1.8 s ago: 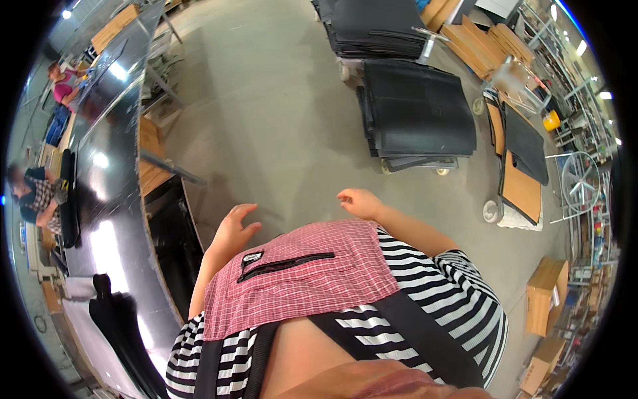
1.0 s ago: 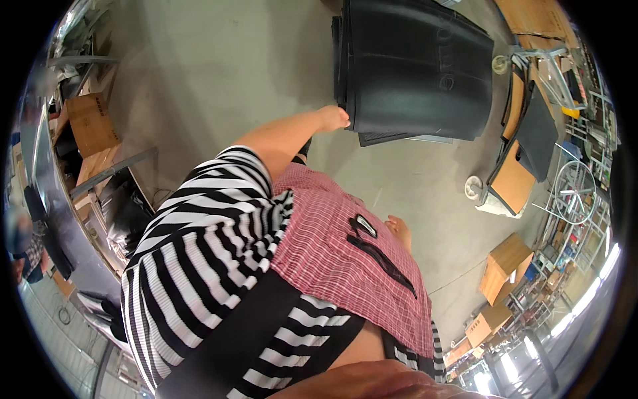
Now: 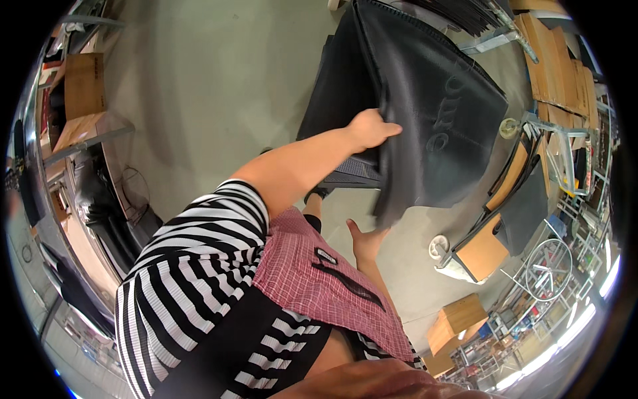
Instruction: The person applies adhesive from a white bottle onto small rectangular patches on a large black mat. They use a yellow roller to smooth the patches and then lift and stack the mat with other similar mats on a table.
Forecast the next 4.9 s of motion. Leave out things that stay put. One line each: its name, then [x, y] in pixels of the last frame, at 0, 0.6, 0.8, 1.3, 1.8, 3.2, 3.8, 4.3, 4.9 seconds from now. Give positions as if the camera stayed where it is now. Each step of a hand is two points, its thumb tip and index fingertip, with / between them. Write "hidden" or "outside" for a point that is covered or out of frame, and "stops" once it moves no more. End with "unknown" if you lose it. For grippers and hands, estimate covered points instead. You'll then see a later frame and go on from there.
stack of black mats: [434, 115] [462, 132] [486, 131] [545, 183] [478, 251] [96, 395] [107, 328] [102, 316] [93, 298]
left hand: [399, 130]/[382, 126] [470, 184]/[457, 169] [511, 203]/[496, 184] unknown
right hand: [359, 220]/[383, 216] [444, 225]/[438, 208] [471, 237]/[470, 215] [576, 279]/[580, 265] unknown

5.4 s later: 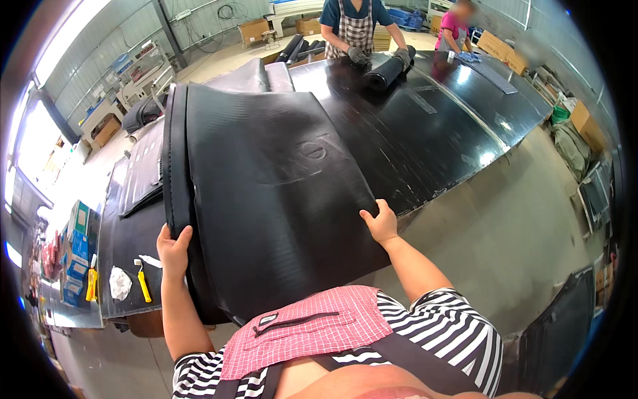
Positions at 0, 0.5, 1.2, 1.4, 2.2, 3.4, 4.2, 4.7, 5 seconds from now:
stack of black mats: [274, 199] [255, 212] [198, 216] stops
black embossed mat: hidden hidden [271, 205] [269, 185] [276, 193] [275, 185] stops
left hand: [189, 227]/[187, 221] [204, 255]/[198, 250] [208, 187]/[209, 175] [204, 140]/[203, 135] [232, 200]/[216, 195] [273, 251]/[253, 228] [273, 257]/[253, 233] [272, 252]/[251, 229] [272, 249]/[252, 228]
right hand: [362, 211]/[374, 203] [352, 212]/[359, 210] [332, 214]/[352, 199] [352, 208]/[367, 199] [313, 231]/[312, 203] [302, 182]/[302, 157] [293, 142]/[299, 116] [322, 232]/[326, 200] [322, 230]/[327, 199]

